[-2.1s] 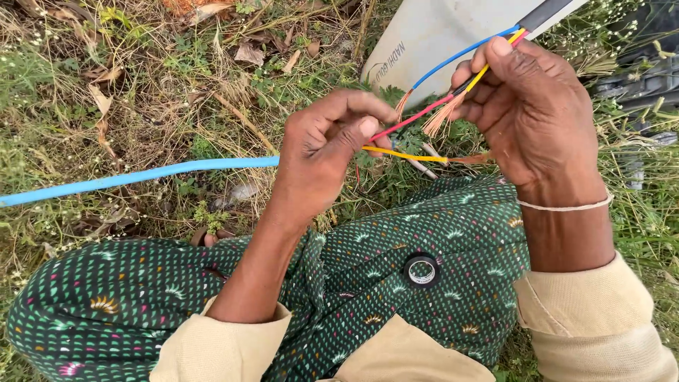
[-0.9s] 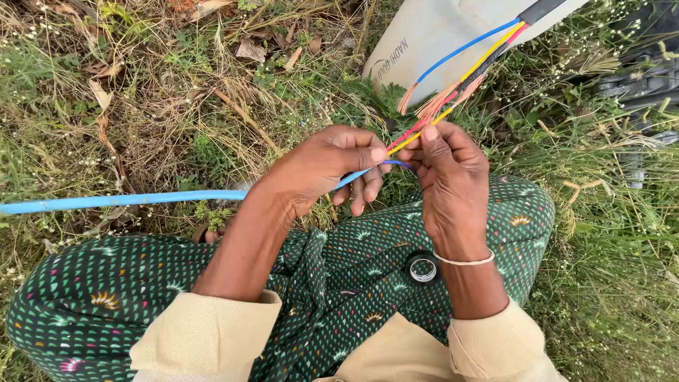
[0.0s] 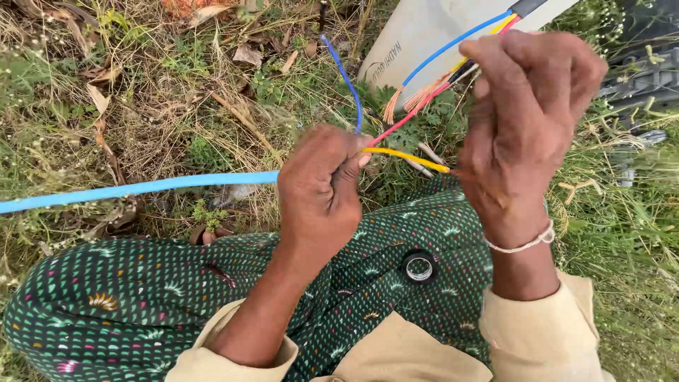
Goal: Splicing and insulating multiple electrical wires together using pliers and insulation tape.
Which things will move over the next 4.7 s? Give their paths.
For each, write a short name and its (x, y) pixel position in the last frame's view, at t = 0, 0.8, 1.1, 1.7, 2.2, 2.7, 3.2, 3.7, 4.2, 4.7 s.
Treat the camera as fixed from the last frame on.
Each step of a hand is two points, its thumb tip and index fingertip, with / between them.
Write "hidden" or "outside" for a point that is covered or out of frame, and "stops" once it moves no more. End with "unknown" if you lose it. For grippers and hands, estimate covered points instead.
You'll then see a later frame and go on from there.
light blue three-core cable: (225, 178) (253, 168) (245, 169) (249, 155) (248, 161) (251, 156) (250, 151) (250, 156) (259, 153) (266, 154)
black three-core cable: (516, 13) (463, 90) (468, 62) (461, 91) (447, 76) (509, 18) stops
pink-handled pliers: (425, 160) (425, 160) (425, 160) (425, 160) hidden hidden hidden hidden (526, 205) (477, 217)
left hand: (365, 152)/(370, 144) (383, 185)/(394, 174) (375, 182)/(384, 169) (392, 112)/(393, 104) (397, 113)/(405, 104) (400, 117)/(404, 114) (405, 119)/(412, 112) (403, 118)/(412, 118) (423, 128)/(436, 120) (426, 137)/(438, 122)
right hand: (472, 79)/(464, 69) (466, 98)/(477, 77) (457, 85)/(460, 65) (454, 60)/(450, 49) (453, 46)/(446, 45) (411, 253)/(393, 234) (400, 167)/(405, 155) (408, 153)/(418, 153) (502, 195)/(506, 156) (473, 247)/(437, 197)

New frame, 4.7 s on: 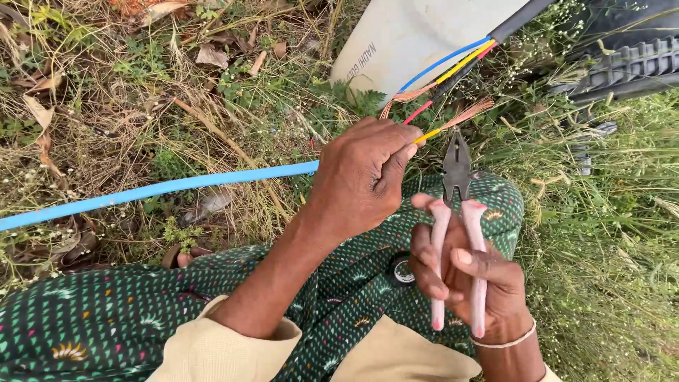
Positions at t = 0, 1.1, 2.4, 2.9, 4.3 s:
light blue three-core cable: (239, 176) (249, 172) (252, 129) (246, 142) (257, 161)
pink-handled pliers: (457, 221) (440, 193) (431, 260) hidden hidden
left hand: (406, 148)/(417, 132) (405, 173)/(420, 150) (414, 100)/(414, 86) (396, 126)/(392, 109) (450, 149)/(451, 149)
right hand: (460, 255)/(419, 205) (414, 222)/(419, 180) (409, 223)/(428, 227) (403, 134)/(416, 135) (454, 176)/(472, 176)

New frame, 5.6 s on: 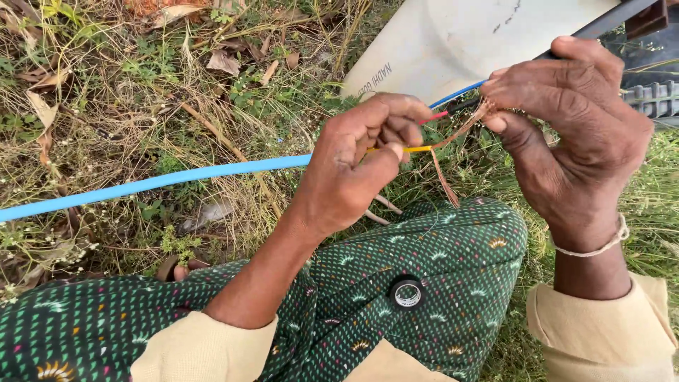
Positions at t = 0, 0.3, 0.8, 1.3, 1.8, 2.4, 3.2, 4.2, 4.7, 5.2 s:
black three-core cable: (541, 58) (528, 60) (524, 58) (526, 56) (526, 54) (502, 76) (465, 96) (574, 31) (568, 39) (469, 83)
left hand: (405, 154)/(429, 113) (500, 118)/(494, 84) (499, 78)/(499, 83) (505, 76)/(503, 90) (465, 70)/(471, 87) (410, 143)/(420, 127) (414, 130)/(421, 123) (464, 112)/(471, 99) (470, 91)/(469, 98) (442, 79)/(452, 83)
right hand: (480, 110)/(492, 100) (490, 116)/(505, 96) (512, 95)/(526, 87) (502, 97)/(526, 70) (669, 102)/(634, 71) (524, 73)/(516, 67) (472, 101)/(485, 87) (476, 104)/(485, 102) (469, 102)/(485, 101) (494, 87)/(504, 88)

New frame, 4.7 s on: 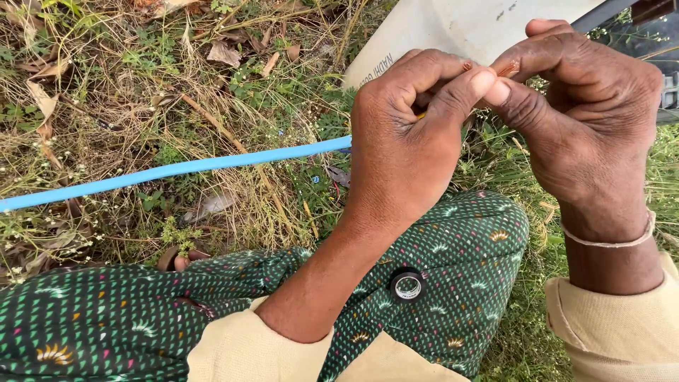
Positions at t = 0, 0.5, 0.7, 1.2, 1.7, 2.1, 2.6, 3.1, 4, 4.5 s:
light blue three-core cable: (246, 159) (250, 153) (249, 153) (246, 160) (249, 159) (250, 160) (249, 159) (253, 158) (263, 164) (255, 171)
black three-core cable: (586, 22) (479, 70) (481, 65) (551, 39) (557, 33) (594, 18) (593, 21) (476, 81) (492, 95) (487, 80)
left hand: (480, 78)/(477, 86) (451, 66)/(460, 71) (455, 66)/(463, 62) (456, 76)/(463, 76) (463, 68)/(463, 75) (432, 67)/(441, 88) (479, 81)/(473, 86) (457, 83)/(450, 95) (466, 105)/(459, 115) (462, 96)/(445, 112)
right hand: (478, 90)/(495, 89) (505, 74)/(515, 75) (491, 73)/(509, 74) (486, 85)/(504, 84) (485, 89)/(499, 82) (489, 77)/(508, 71) (487, 87)/(508, 74) (509, 81)/(507, 77) (491, 61)/(506, 53) (503, 102)/(505, 88)

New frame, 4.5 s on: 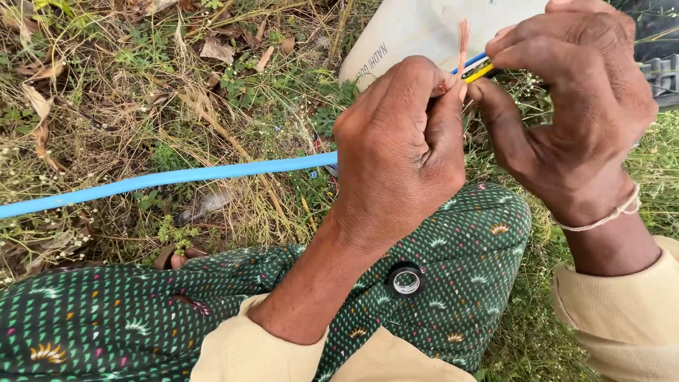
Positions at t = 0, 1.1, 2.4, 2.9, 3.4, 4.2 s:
light blue three-core cable: (244, 169) (248, 158) (253, 175) (254, 186) (255, 165) (260, 174)
black three-core cable: (483, 69) (489, 84) (490, 96) (485, 102) (483, 101) (471, 117)
left hand: (456, 87)/(438, 104) (471, 68)/(454, 91) (439, 105)/(466, 107) (480, 125)/(470, 133) (455, 103)/(432, 118) (445, 134)/(439, 99)
right hand: (500, 92)/(501, 77) (473, 109)/(473, 95) (473, 74)/(478, 84) (470, 76)/(470, 90) (465, 59)/(465, 76) (453, 84)/(468, 86)

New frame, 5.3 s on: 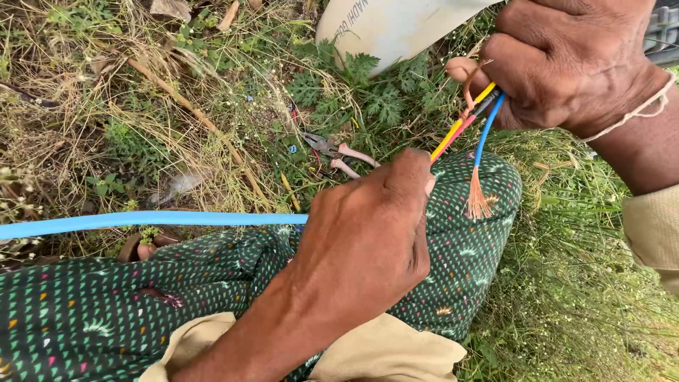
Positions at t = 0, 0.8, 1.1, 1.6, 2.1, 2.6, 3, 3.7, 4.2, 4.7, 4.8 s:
light blue three-core cable: (223, 219) (229, 161) (225, 147) (229, 129) (229, 152) (225, 151) (225, 161) (225, 163) (226, 154) (226, 155) (228, 138)
black three-core cable: (492, 95) (485, 70) (463, 104) (450, 124) (463, 102) (463, 93) (473, 95) (481, 91) (486, 79) (476, 85) (469, 115)
left hand: (414, 209)/(415, 186) (444, 91)/(445, 86) (440, 81)/(437, 83) (455, 88)/(451, 76) (448, 71)/(439, 91) (438, 115)/(439, 98) (460, 103)/(468, 112) (471, 96)/(461, 121) (453, 93)/(451, 108) (458, 84)/(439, 104) (443, 81)/(446, 88)
right hand: (466, 68)/(536, 75) (475, 90)/(488, 64) (468, 82)/(456, 68) (463, 84)/(459, 69) (474, 96)/(466, 55) (465, 66)/(488, 71) (463, 72)/(468, 77) (486, 68)/(486, 65) (476, 46)/(494, 61) (479, 65)/(469, 61) (475, 92)/(466, 74)

